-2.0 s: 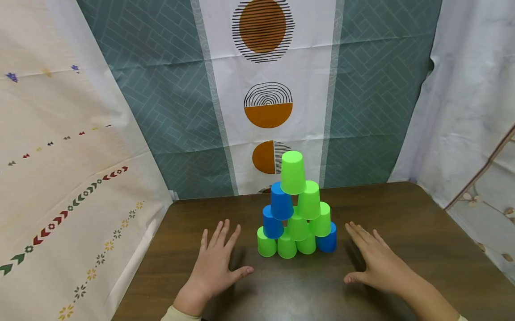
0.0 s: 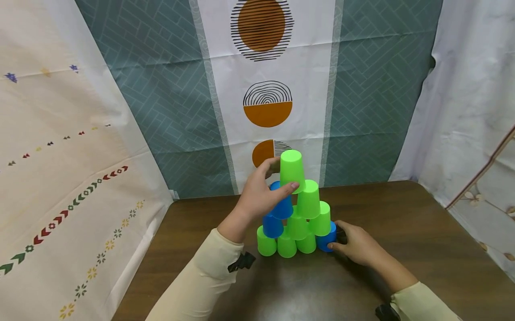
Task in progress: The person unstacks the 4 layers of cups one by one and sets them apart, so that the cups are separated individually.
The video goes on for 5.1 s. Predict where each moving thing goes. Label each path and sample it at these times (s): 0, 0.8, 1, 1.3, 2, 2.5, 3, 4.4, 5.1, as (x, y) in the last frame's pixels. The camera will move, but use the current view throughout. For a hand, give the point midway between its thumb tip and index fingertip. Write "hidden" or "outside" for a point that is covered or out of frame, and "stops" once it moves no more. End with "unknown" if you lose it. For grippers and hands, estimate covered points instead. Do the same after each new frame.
green plastic cup: (292, 172) (264, 165) (238, 176) (218, 199) (203, 222) stops
left hand: (287, 171) (261, 166) (237, 176) (216, 200) (197, 222) (195, 225) (196, 227) (263, 195) (278, 196)

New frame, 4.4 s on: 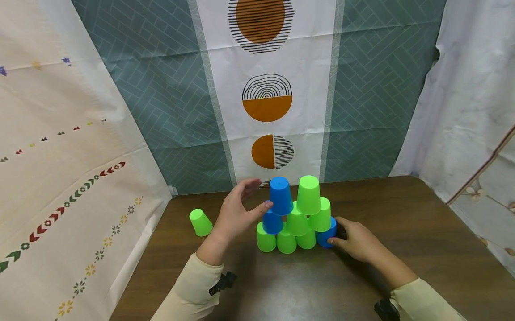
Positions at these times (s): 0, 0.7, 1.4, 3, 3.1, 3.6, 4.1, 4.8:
blue plastic cup: (281, 195) (281, 195) (262, 188) (229, 211) (228, 212) stops
left hand: (262, 192) (278, 192) (256, 187) (222, 208) (222, 209) stops

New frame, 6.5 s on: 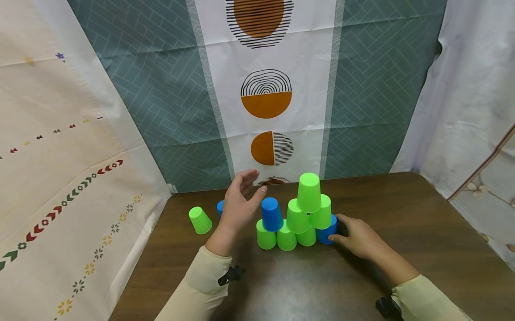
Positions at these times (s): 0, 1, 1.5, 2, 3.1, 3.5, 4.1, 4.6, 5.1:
green plastic cup: (309, 193) (309, 193) (309, 192) (301, 186) (248, 181) (227, 192) (201, 211) (191, 225) (191, 233)
left hand: (259, 179) (306, 186) (308, 188) (299, 183) (244, 180) (223, 190) (196, 209) (186, 223) (186, 231)

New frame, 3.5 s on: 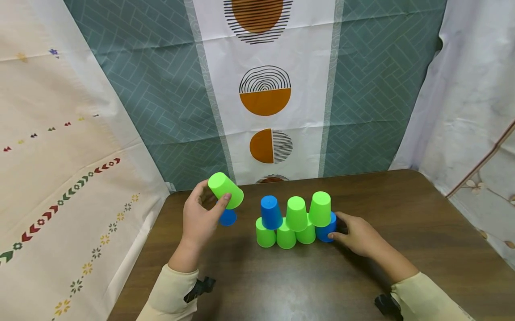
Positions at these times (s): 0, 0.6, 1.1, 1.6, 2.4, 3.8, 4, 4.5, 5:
green plastic cup: (226, 191) (200, 210) (189, 225) (189, 233) (192, 238) stops
left hand: (222, 189) (195, 208) (184, 222) (184, 230) (187, 236) (185, 228) (192, 222) (232, 208) (260, 204)

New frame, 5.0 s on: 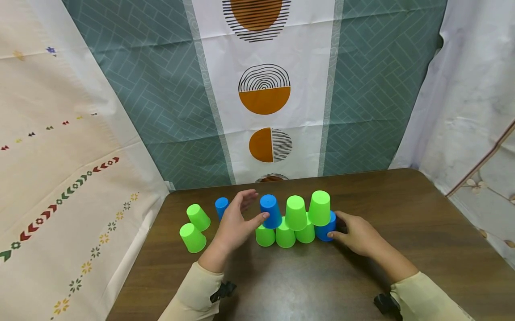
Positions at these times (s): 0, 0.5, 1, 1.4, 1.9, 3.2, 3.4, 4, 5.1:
blue plastic cup: (270, 211) (270, 212) (271, 212) (268, 208) (252, 202) (224, 222) (224, 224) (225, 228) (225, 230)
left hand: (259, 204) (266, 206) (267, 209) (264, 205) (248, 200) (220, 219) (220, 221) (221, 224) (221, 227)

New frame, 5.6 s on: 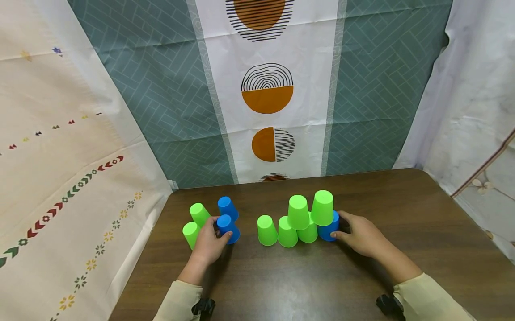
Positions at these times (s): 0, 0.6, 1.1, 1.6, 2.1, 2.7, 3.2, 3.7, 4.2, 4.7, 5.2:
green plastic cup: (298, 212) (298, 212) (298, 212) (298, 212) (298, 212) (298, 212) (294, 208) (276, 207) (248, 211) (226, 223) (211, 235)
left hand: (223, 226) (222, 219) (256, 204) (286, 204) (295, 205) (297, 208) (292, 205) (274, 205) (247, 209) (223, 220) (207, 232)

